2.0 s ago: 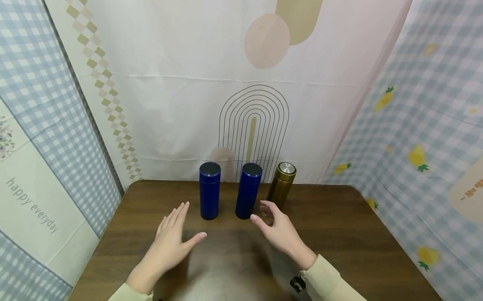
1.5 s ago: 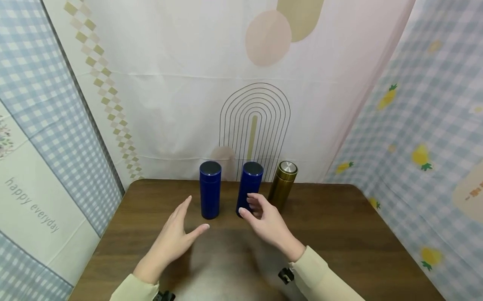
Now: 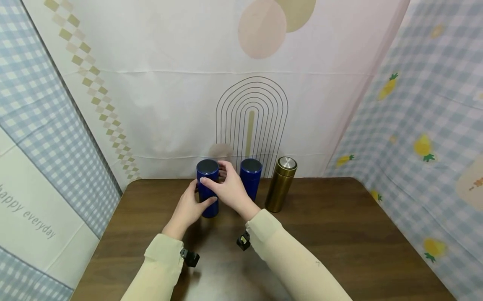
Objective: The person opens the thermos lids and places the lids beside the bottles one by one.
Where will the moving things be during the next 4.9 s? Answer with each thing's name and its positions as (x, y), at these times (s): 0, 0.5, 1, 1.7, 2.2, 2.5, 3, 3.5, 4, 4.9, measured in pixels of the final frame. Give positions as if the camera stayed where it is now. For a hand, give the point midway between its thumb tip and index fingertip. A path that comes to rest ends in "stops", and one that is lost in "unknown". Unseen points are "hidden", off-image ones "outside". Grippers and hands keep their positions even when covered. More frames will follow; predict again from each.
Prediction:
blue thermos bottle: (208, 194) (209, 197) (210, 206) (202, 230) stops
blue thermos lid: (208, 169) (210, 171) (216, 186) (238, 215) (238, 223) (239, 221) (240, 223) stops
left hand: (210, 187) (212, 191) (214, 201) (214, 225) stops
right hand: (213, 169) (210, 172) (214, 186) (236, 212) (238, 215) (239, 215) (237, 218) stops

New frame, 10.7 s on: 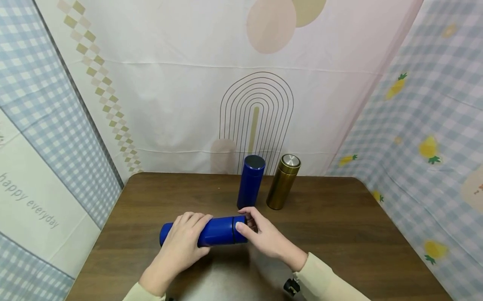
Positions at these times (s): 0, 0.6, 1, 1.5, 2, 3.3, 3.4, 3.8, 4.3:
right hand: (240, 219) (240, 225) (239, 225) (237, 228) (239, 220) (237, 228) (237, 227) (238, 219) (237, 221)

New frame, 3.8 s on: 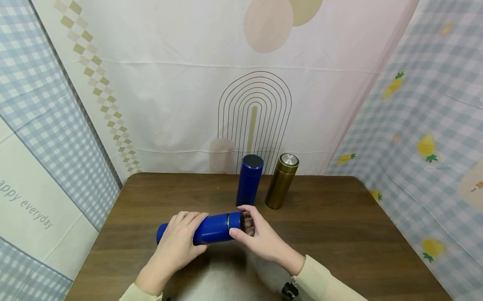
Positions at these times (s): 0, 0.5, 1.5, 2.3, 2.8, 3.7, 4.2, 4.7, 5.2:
blue thermos bottle: (196, 231) (195, 231) (198, 232) (198, 230) (196, 231) (196, 228) (192, 216) (193, 194) (194, 192)
blue thermos lid: (235, 224) (235, 225) (238, 229) (238, 230) (238, 228) (243, 223) (246, 226) (236, 225) (222, 225)
left hand: (210, 229) (210, 229) (212, 230) (211, 230) (210, 230) (206, 227) (198, 215) (198, 191) (197, 188)
right hand: (237, 218) (236, 220) (239, 221) (237, 227) (236, 227) (238, 221) (243, 224) (233, 224) (222, 224)

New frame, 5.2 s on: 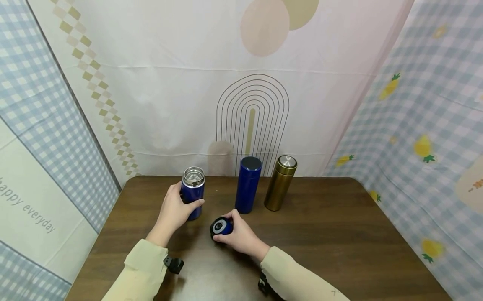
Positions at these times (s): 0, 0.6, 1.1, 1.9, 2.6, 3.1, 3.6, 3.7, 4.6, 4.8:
blue thermos lid: (221, 227) (216, 234) (217, 233) (216, 233) (219, 241) stops
blue thermos bottle: (248, 189) (248, 189) (248, 189) (248, 189) (248, 189) (248, 189) (248, 189) (248, 189) (244, 197) (244, 201)
blue thermos lid: (251, 165) (251, 165) (251, 165) (251, 165) (251, 165) (251, 165) (251, 165) (251, 165) (249, 178) (250, 181)
left hand: (196, 190) (193, 189) (193, 189) (189, 189) (198, 204) (223, 199) (239, 188) (240, 188) (245, 190) (246, 193)
right hand: (221, 227) (215, 234) (215, 234) (215, 233) (244, 215) (261, 188) (257, 164) (257, 162) (248, 178) (249, 181)

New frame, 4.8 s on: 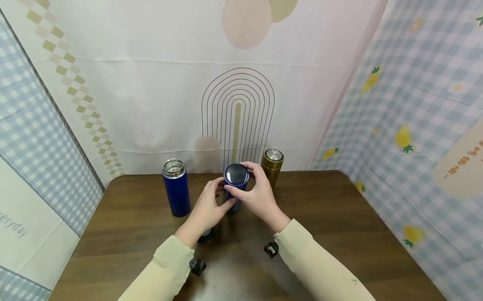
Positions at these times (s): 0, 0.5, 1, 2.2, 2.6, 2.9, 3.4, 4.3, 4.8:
blue thermos bottle: (232, 196) (212, 203) (201, 216) (191, 219) (192, 219) (192, 221) (192, 221) (192, 222) (191, 225)
blue thermos lid: (236, 176) (227, 183) (229, 199) (229, 210) (230, 211) stops
left hand: (233, 188) (222, 200) (210, 213) (208, 216) (209, 217) (208, 219) (208, 220) stops
right hand: (235, 175) (227, 183) (232, 197) (226, 207) (227, 209) stops

